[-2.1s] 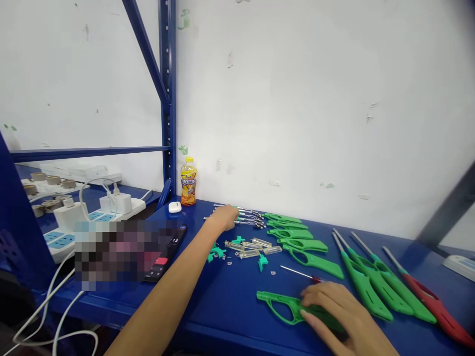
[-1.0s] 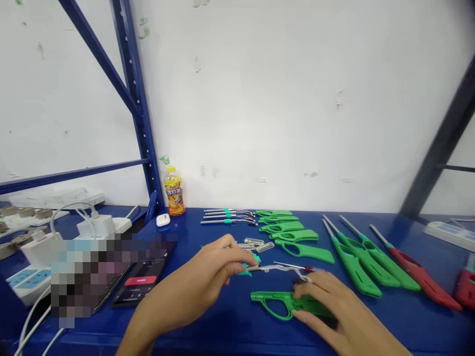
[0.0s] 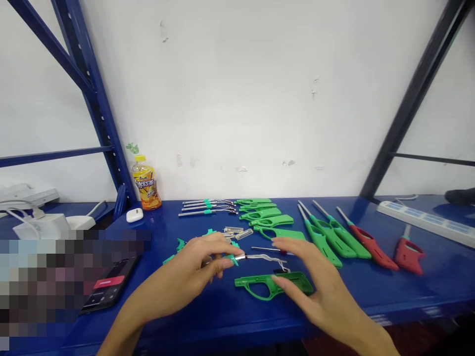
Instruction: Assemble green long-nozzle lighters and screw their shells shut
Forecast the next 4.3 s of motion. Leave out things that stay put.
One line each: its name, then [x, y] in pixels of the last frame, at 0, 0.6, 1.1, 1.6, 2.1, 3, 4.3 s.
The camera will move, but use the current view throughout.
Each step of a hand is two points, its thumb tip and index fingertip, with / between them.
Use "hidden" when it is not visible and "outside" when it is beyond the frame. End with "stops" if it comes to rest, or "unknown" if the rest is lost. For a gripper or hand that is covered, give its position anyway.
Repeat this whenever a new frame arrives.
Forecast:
metal nozzle tube with teal collar and wires: [231, 259] [235, 254] [238, 254] [238, 255] [234, 252] [235, 251] [232, 277]
left hand: [232, 258]/[244, 257] [236, 249]/[248, 248] [239, 254]/[255, 247] [240, 257]/[257, 251] [235, 252]/[254, 246] [237, 253]/[251, 249] [232, 280]/[241, 274]
right hand: [277, 274]/[273, 246] [261, 255]/[253, 253] [261, 251]/[256, 253] [261, 251]/[257, 257] [256, 261]/[248, 248] [254, 250]/[248, 253] [248, 271]/[242, 278]

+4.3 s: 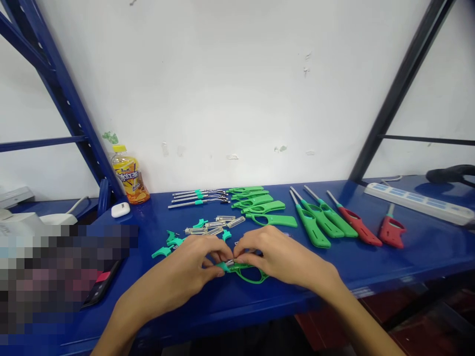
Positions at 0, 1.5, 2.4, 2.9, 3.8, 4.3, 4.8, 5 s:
green lighter shell half: [257, 273] [256, 281] [254, 282] [253, 280] [260, 274] [268, 277] stops
metal nozzle tube with teal collar and wires: [223, 266] [213, 269] [216, 266] [215, 267] [220, 266] stops
left hand: [222, 269]/[231, 262] [217, 268]/[225, 271] [221, 266]/[226, 272] [221, 268]/[226, 273] [236, 267]/[234, 273] [238, 268]/[234, 275] [228, 239]/[229, 233] [226, 236]/[229, 230]
right hand: [238, 259]/[232, 266] [241, 271]/[234, 275] [245, 271]/[238, 276] [240, 287]/[240, 282] [244, 276]/[235, 267] [277, 280]/[278, 271] [274, 283]/[272, 279] [275, 279]/[271, 279]

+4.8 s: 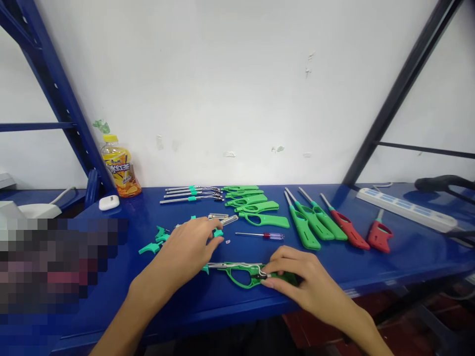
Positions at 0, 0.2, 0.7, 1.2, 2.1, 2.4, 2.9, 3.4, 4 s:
green lighter shell half: [258, 274] [259, 273] [261, 273] [265, 274] [266, 274] [267, 273] stops
teal plastic trigger: [218, 233] [221, 234] [242, 266] [248, 272] [252, 272] [252, 273] [252, 270] stops
left hand: [219, 237]/[221, 231] [217, 234]/[221, 227] [228, 257]/[241, 262] [233, 264]/[238, 274] [240, 263]/[242, 274] [236, 263]/[244, 277] [239, 260]/[244, 269] [232, 257]/[248, 263] [240, 263]/[247, 269]

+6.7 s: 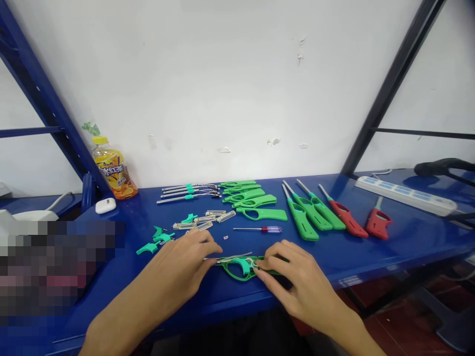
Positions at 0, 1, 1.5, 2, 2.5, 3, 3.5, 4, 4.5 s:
left hand: [212, 256]/[223, 257] [209, 252]/[217, 263] [209, 254]/[216, 269] [223, 258]/[229, 258] [225, 259]/[242, 263] [224, 257]/[240, 261] [177, 226]/[182, 228] [186, 233]/[192, 232] [191, 236]/[195, 239]
right hand: [259, 270]/[260, 276] [258, 271]/[258, 277] [258, 271]/[256, 276] [259, 269]/[254, 272] [259, 269]/[254, 272] [261, 267]/[255, 271] [269, 260]/[261, 252] [270, 257]/[263, 257] [271, 256]/[262, 261]

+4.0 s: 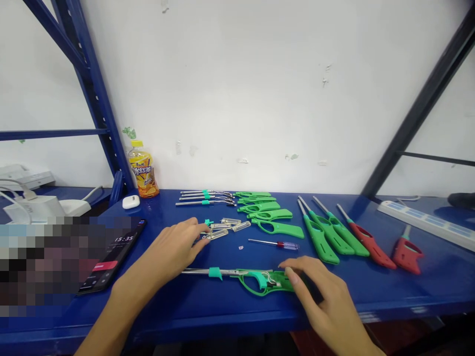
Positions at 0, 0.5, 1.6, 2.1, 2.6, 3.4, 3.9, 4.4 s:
clear plastic gas tank: hidden [208, 238] [237, 245] [300, 216] [287, 221] [259, 241] [259, 238] [261, 244]
left hand: [205, 236]/[209, 236] [209, 241]/[212, 244] [225, 244]/[233, 217] [197, 244]/[197, 244] [207, 237]/[204, 244] [241, 233]/[242, 237] [240, 232]/[235, 236] [241, 242]/[223, 271]
right hand: [290, 273]/[282, 272] [291, 272]/[281, 276] [240, 247]/[232, 246] [292, 220]/[283, 220] [281, 225]/[273, 224] [253, 243]/[244, 246] [251, 240]/[238, 232] [258, 240]/[251, 250]

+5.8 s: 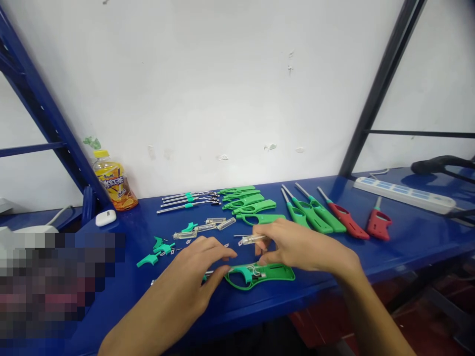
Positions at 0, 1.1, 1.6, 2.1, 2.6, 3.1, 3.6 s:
metal nozzle tube with teal collar and wires: [209, 274] [164, 280] stops
clear plastic gas tank: [254, 239] [247, 248] [253, 236] [254, 244] [254, 242] [252, 242] [251, 238]
left hand: [224, 263]/[239, 261] [238, 257]/[241, 267] [230, 250]/[240, 250] [232, 250]/[240, 254] [230, 247]/[240, 253] [229, 247]/[238, 251] [232, 244]/[238, 253]
right hand: [260, 262]/[267, 256] [248, 258]/[260, 258] [254, 235]/[262, 250] [250, 247]/[253, 252] [250, 245]/[251, 249] [248, 244]/[248, 250] [249, 243]/[252, 246]

